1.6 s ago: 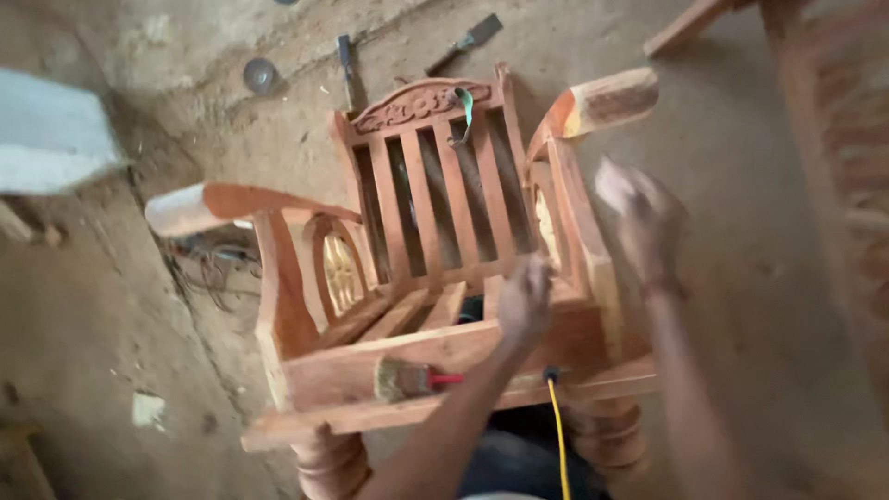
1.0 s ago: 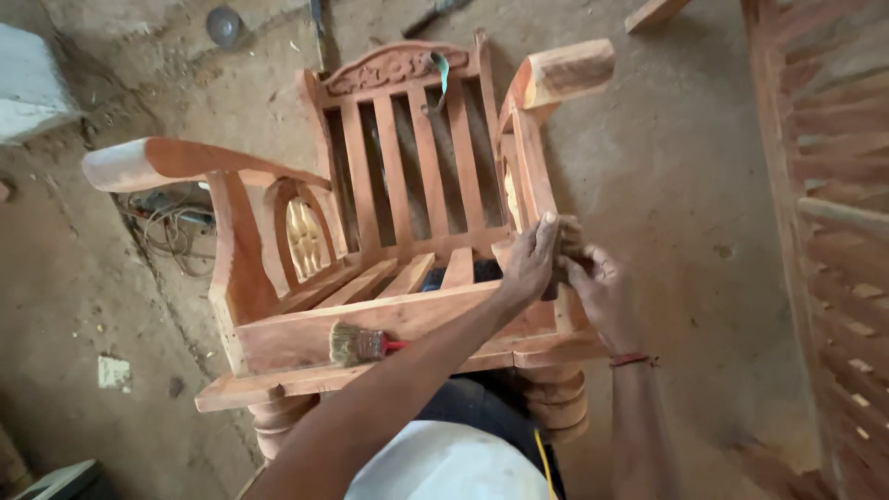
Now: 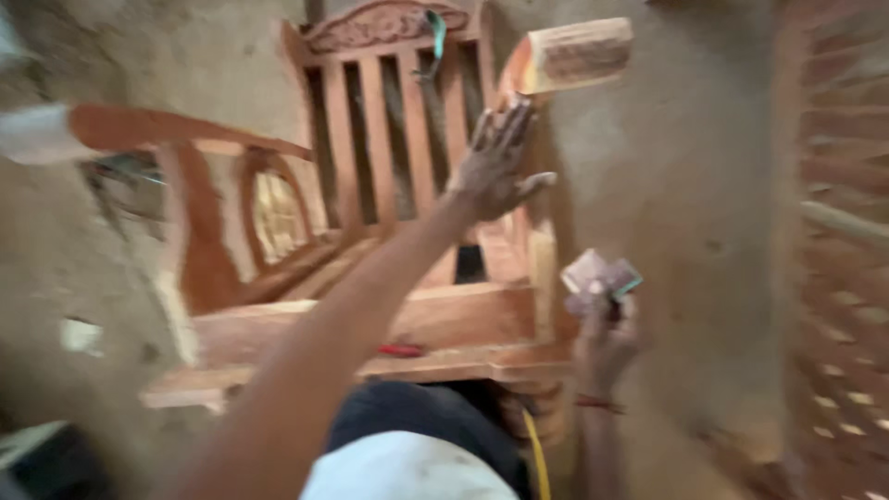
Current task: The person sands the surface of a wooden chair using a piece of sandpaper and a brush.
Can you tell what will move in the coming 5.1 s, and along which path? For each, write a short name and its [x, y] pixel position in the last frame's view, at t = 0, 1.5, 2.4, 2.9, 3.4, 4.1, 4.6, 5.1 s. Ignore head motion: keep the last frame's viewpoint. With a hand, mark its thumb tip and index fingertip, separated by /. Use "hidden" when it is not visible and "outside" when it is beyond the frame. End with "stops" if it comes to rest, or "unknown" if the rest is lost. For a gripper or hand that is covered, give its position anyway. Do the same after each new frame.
light brown sandpaper piece: [583, 272] [568, 271] [570, 270] [577, 272] [570, 275] [559, 307] [562, 221] [528, 215]
folded purple sandpaper with green edge: [615, 282] [598, 282] [602, 278] [607, 281] [603, 281] [524, 276] [459, 231] [472, 245]
left hand: [553, 179]/[528, 113] [521, 265]/[545, 239] [528, 182]/[531, 115] [525, 292]/[544, 231] [521, 184]/[524, 115] [548, 305]/[534, 263] [457, 239]/[451, 228] [475, 260]/[467, 245]
right hand: [599, 286]/[604, 281] [582, 282]/[585, 285] [586, 281]/[593, 277] [592, 285]/[593, 283] [588, 285]/[588, 284] [507, 305]/[517, 281] [578, 224]/[595, 198] [511, 234]/[516, 213]

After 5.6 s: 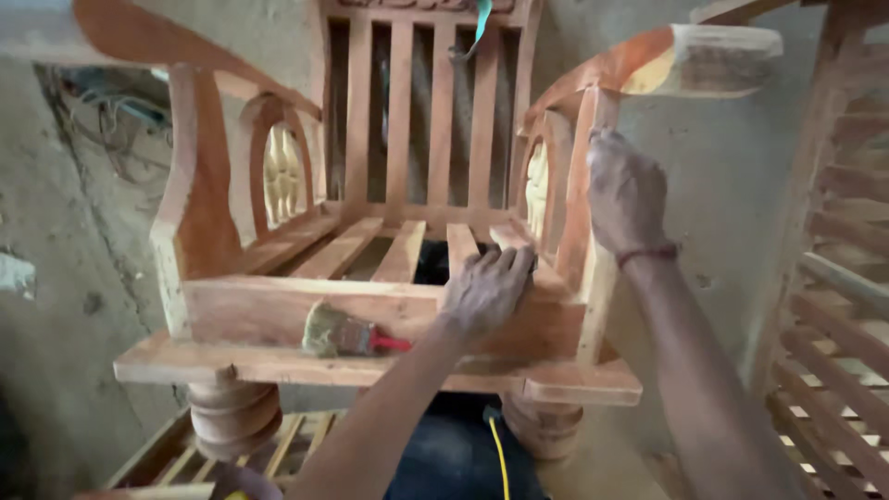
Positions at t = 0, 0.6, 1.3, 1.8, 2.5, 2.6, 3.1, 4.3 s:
light brown sandpaper piece: [601, 137] [592, 233] [593, 226] [600, 123] [603, 133] [604, 135] hidden [576, 347]
folded purple sandpaper with green edge: [531, 261] [533, 272] [535, 286] hidden hidden hidden [528, 274] [469, 283]
left hand: [530, 283]/[528, 263] [520, 276]/[522, 252] [525, 299]/[526, 275] [525, 302]/[533, 272] [529, 303]/[529, 287] [527, 296]/[520, 286] [527, 290]/[522, 275] [475, 286]/[477, 269]
right hand: [595, 180]/[595, 168] [577, 160]/[575, 142] [589, 161]/[585, 135] [592, 173]/[594, 154] [607, 151]/[597, 126] [612, 159]/[602, 133] [593, 271]/[590, 236] [603, 363]/[613, 346]

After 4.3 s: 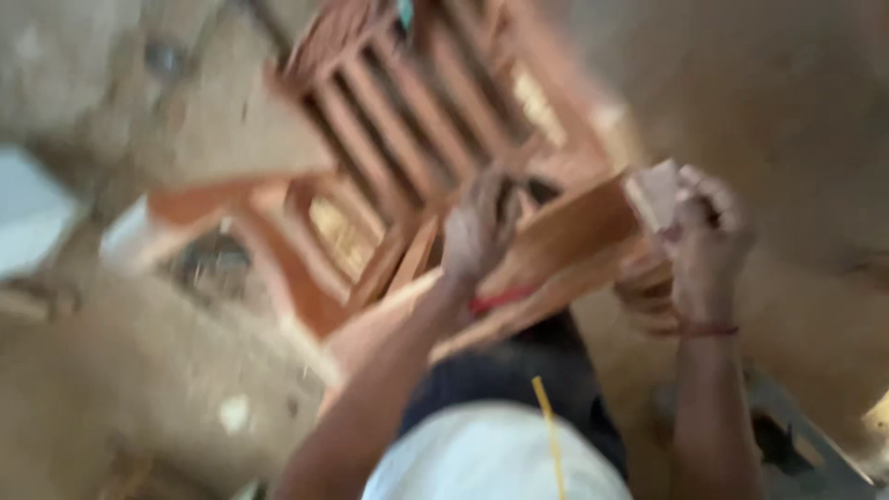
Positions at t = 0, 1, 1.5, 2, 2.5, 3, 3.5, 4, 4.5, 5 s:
light brown sandpaper piece: [653, 194] [640, 204] [686, 181] [638, 215] [625, 210] [609, 217] [641, 205] [650, 209] [654, 211] [649, 202]
folded purple sandpaper with green edge: [508, 194] hidden hidden [651, 178] [594, 174] [593, 177] [438, 340] [438, 340] [438, 340] hidden
left hand: [518, 195]/[511, 181] [617, 226]/[649, 204] [677, 202]/[691, 145] [606, 199]/[613, 181] [589, 246]/[623, 214] [592, 224]/[595, 187] [603, 239]/[647, 221] [615, 244]/[665, 215] [622, 249]/[663, 218] [626, 234]/[664, 201]
right hand: [689, 191]/[692, 170] [754, 182]/[768, 166] [770, 150]/[754, 142] [764, 148]/[758, 139] [757, 146]/[752, 136] [763, 152]/[757, 143] [757, 156]/[753, 147] [764, 155]/[758, 146] [800, 164]/[763, 149] [806, 173]/[770, 154]

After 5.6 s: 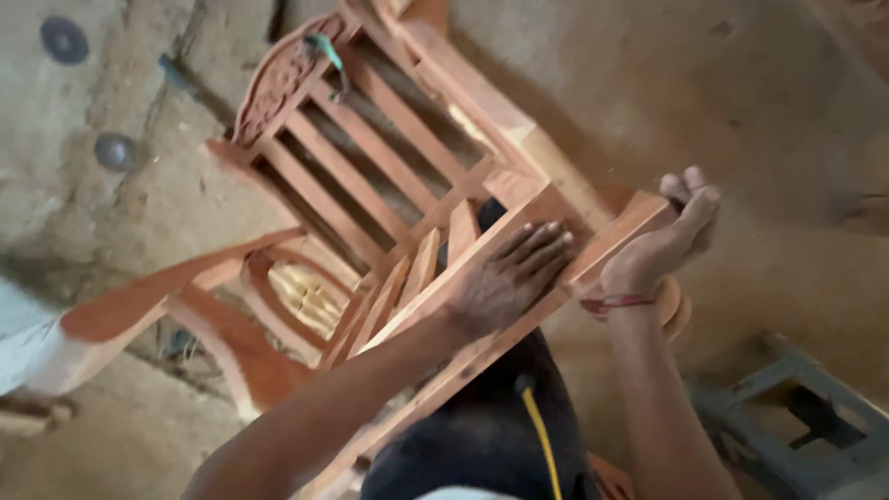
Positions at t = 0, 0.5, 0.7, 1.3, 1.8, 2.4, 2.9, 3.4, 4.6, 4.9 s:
light brown sandpaper piece: [553, 244] [592, 210] [554, 235] [525, 248] [561, 196] [524, 242] [556, 211] [533, 254] [537, 184] [519, 145]
left hand: [559, 277]/[578, 235] [580, 269]/[600, 227] [556, 270]/[580, 231] [538, 279]/[555, 239] [560, 252]/[575, 200] [538, 262]/[552, 215] [559, 274]/[567, 226] [531, 284]/[554, 249] [535, 234]/[556, 200] [519, 179]/[537, 142]
right hand: [717, 196]/[690, 175] [714, 194]/[690, 174] [712, 190]/[684, 172] [706, 181]/[686, 163] [698, 181]/[683, 168] [693, 170]/[673, 160] [702, 176]/[681, 168] [698, 171]/[679, 159] [700, 188]/[678, 170] [688, 186]/[667, 163]

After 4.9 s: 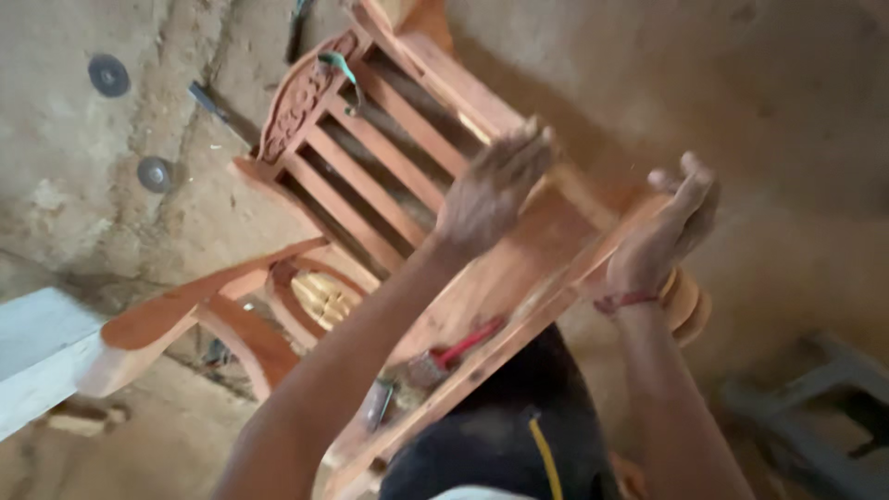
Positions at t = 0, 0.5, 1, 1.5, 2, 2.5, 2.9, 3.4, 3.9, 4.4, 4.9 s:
light brown sandpaper piece: [532, 146] [585, 225] [561, 167] [580, 204] [544, 163] [610, 206] [589, 200] [563, 145] [618, 196] [565, 141] [581, 180]
left hand: [533, 179]/[549, 142] [572, 236]/[591, 197] [570, 223]/[587, 177] [573, 225]/[592, 184] [553, 222]/[571, 172] [596, 241]/[608, 199] [583, 223]/[598, 182] [585, 216]/[591, 168] [609, 233]/[623, 212] [567, 198]/[590, 177] [576, 211]/[586, 193]
right hand: [703, 182]/[683, 162] [700, 181]/[678, 166] [717, 188]/[698, 170] [718, 189]/[701, 171] [720, 182]/[699, 162] [725, 177]/[708, 165] [723, 182]/[703, 166] [720, 176]/[704, 161] [724, 180]/[705, 164] [714, 193]/[697, 174] [708, 192]/[694, 175]

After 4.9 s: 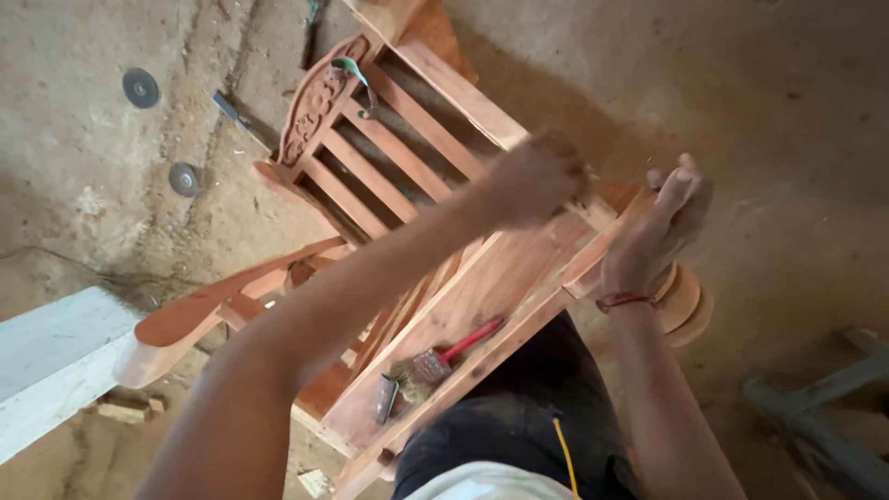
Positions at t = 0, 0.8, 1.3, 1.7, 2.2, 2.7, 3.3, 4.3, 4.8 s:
light brown sandpaper piece: [569, 169] [601, 205] [529, 127] [503, 125] [552, 153] [602, 201] [577, 169] [558, 169] [562, 174]
left hand: [565, 200]/[576, 183] [591, 236]/[604, 216] [525, 175]/[552, 148] [506, 179]/[529, 152] [559, 221]/[572, 187] [580, 235]/[611, 201] [584, 217]/[595, 180] [573, 226]/[572, 192] [558, 237]/[569, 187]

